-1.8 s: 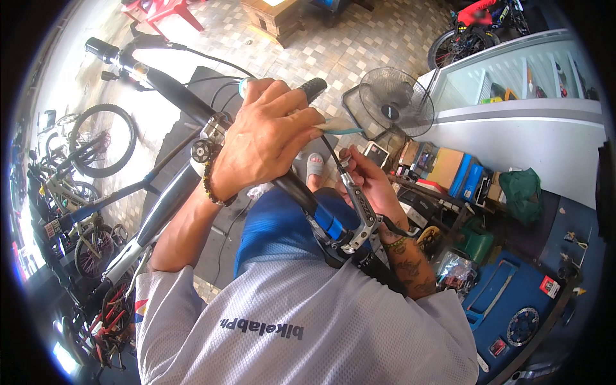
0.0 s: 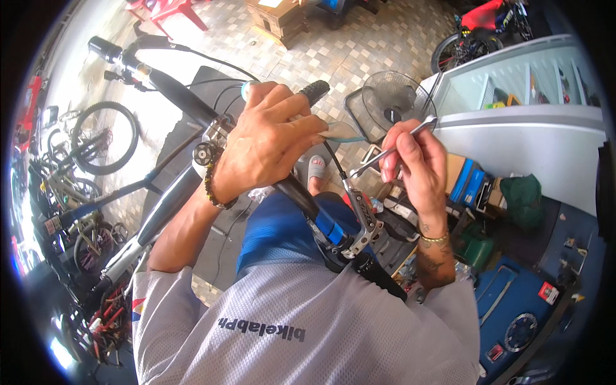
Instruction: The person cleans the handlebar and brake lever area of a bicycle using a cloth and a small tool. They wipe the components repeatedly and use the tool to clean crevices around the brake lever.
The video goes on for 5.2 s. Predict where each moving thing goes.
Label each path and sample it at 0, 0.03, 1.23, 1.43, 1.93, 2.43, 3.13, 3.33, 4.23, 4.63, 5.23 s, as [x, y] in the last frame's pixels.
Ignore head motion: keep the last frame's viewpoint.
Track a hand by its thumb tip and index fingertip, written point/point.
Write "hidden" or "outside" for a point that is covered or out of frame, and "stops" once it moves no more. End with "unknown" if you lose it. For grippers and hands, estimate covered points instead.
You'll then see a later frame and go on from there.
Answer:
small silver wrench: [391, 149] [391, 148] [363, 155] [356, 157] [356, 157] [392, 165] [359, 156] [360, 153] [368, 149] [354, 155] [370, 148]
right hand: [379, 151]/[368, 157] [393, 142]/[377, 150] [385, 140]/[368, 144] [371, 144]/[356, 147] [373, 141]/[357, 147] [387, 164]/[376, 161] [371, 143]/[358, 148] [375, 139]/[360, 144] [386, 133]/[371, 140] [368, 140]/[352, 146] [387, 132]/[371, 139]

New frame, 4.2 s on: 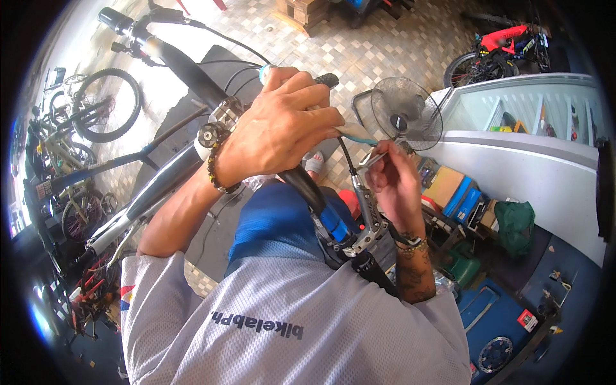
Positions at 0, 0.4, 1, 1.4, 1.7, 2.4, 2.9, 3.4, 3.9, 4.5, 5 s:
small silver wrench: [374, 158] [359, 161] [376, 156] [363, 161] [373, 158] [376, 155] [362, 162] [325, 220] [369, 157] [394, 160] [416, 145]
right hand: [395, 144]/[379, 149] [376, 148]/[358, 152] [396, 143]/[379, 148] [378, 148]/[362, 150] [391, 146]/[373, 150] [395, 143]/[377, 146] [374, 150]/[358, 152] [346, 212]/[338, 198] [386, 145]/[371, 148] [394, 156]/[384, 156] [420, 141]/[407, 138]

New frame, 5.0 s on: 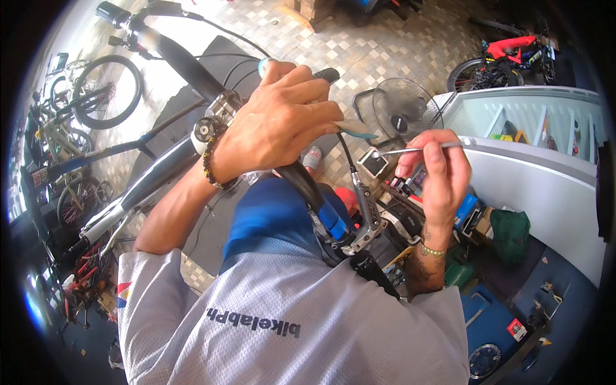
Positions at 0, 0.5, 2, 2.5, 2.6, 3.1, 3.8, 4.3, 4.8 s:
white cloth with teal edge: [352, 128] [353, 126] [354, 125] [354, 125] [354, 124] [356, 126] [365, 150] [364, 157] [368, 163]
small silver wrench: [416, 149] [365, 157] [390, 148] [371, 157] [370, 156] [375, 152] [392, 142] [396, 147] [404, 154]
left hand: [330, 132]/[332, 114] [328, 129]/[331, 115] [332, 129]/[336, 114] [332, 129]/[336, 115] [332, 128]/[336, 115] [336, 129]/[336, 114] [343, 152]/[349, 139] [348, 159]/[355, 150] [355, 158]/[359, 151]
right hand: [420, 146]/[407, 141] [385, 143]/[368, 147] [402, 139]/[385, 144] [387, 143]/[371, 145] [387, 143]/[372, 146] [389, 140]/[372, 143] [385, 148]/[373, 151] [378, 160]/[374, 159] [386, 162]/[397, 160]

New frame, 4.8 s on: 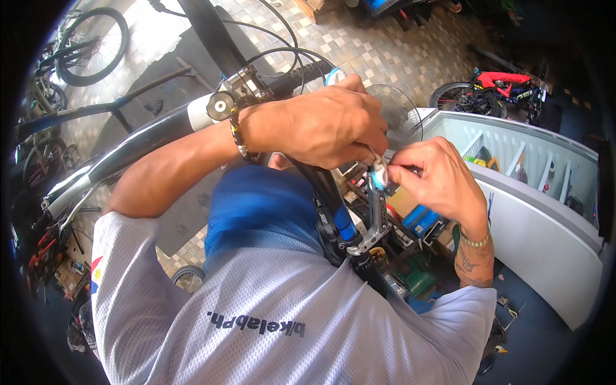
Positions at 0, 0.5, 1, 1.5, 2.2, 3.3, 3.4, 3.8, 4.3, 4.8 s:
white cloth with teal edge: [377, 171] [395, 151] [377, 149] [375, 155] [377, 157] [377, 163] [378, 164] [373, 166] [381, 162] [374, 158]
small silver wrench: [408, 168] [422, 166] [378, 163] [356, 166] [355, 167] hidden hidden hidden [401, 170] hidden
left hand: [367, 164]/[370, 158] [372, 147]/[378, 137] [358, 158]/[364, 143] [356, 164]/[366, 149] [356, 162]/[366, 149] [356, 165]/[368, 159] [357, 167]/[369, 161] [357, 164]/[369, 157] [355, 163]/[365, 151] [351, 163]/[357, 150]
right hand: [391, 172]/[399, 172] [401, 170]/[404, 170] [366, 167]/[355, 160] [355, 167]/[343, 161] [358, 161]/[343, 164] [360, 168]/[351, 165] [368, 170]/[358, 165] [385, 175]/[404, 173] [377, 175]/[374, 173] [358, 171]/[345, 164]

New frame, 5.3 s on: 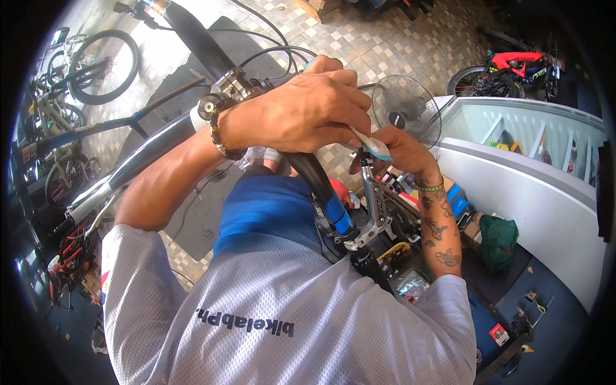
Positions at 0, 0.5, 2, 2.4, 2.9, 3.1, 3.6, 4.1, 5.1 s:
white cloth with teal edge: [374, 146] [374, 144] [377, 153] [372, 148] [375, 147] [376, 148] [379, 149] [388, 125] [348, 111]
small silver wrench: hidden hidden [412, 156] hidden hidden hidden hidden [393, 145] hidden
left hand: [352, 148]/[358, 135] [349, 147]/[360, 132] [346, 155]/[353, 141] [344, 146]/[349, 134] [347, 145]/[353, 134] [351, 147]/[358, 135] [355, 143]/[363, 134] [349, 114]/[364, 108] [340, 138]/[359, 125]
right hand: [360, 159]/[353, 161] [359, 157]/[335, 149] [389, 167]/[387, 171] [356, 164]/[343, 163] [364, 158]/[358, 160] [373, 157]/[373, 163] [393, 154]/[409, 160] [378, 154]/[373, 159] [356, 149]/[348, 156]

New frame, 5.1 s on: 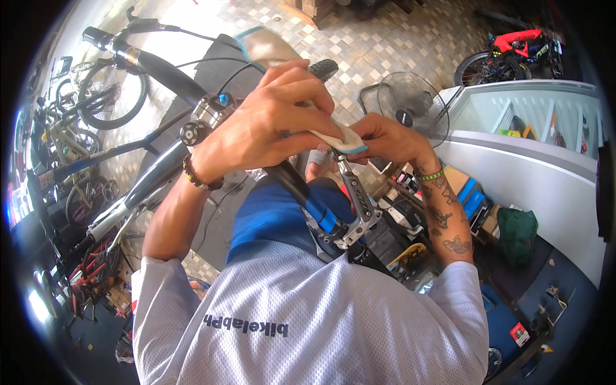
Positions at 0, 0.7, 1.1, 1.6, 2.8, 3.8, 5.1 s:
white cloth with teal edge: [322, 120] [301, 79] [298, 76] [293, 79] [310, 116] [319, 166] [305, 162]
small silver wrench: hidden hidden hidden [403, 126] [372, 156] [376, 141] [390, 156]
left hand: [318, 148]/[334, 132] [332, 154]/[341, 144] [332, 154]/[341, 144] [333, 163]/[344, 155] [329, 154]/[335, 141] [338, 155]/[338, 147] [332, 155]/[330, 156]
right hand: [342, 156]/[337, 163] [362, 156]/[349, 161] [367, 157]/[370, 157] [409, 126]/[413, 138] [364, 170]/[373, 163] [351, 165]/[357, 152] [341, 171]/[337, 161]

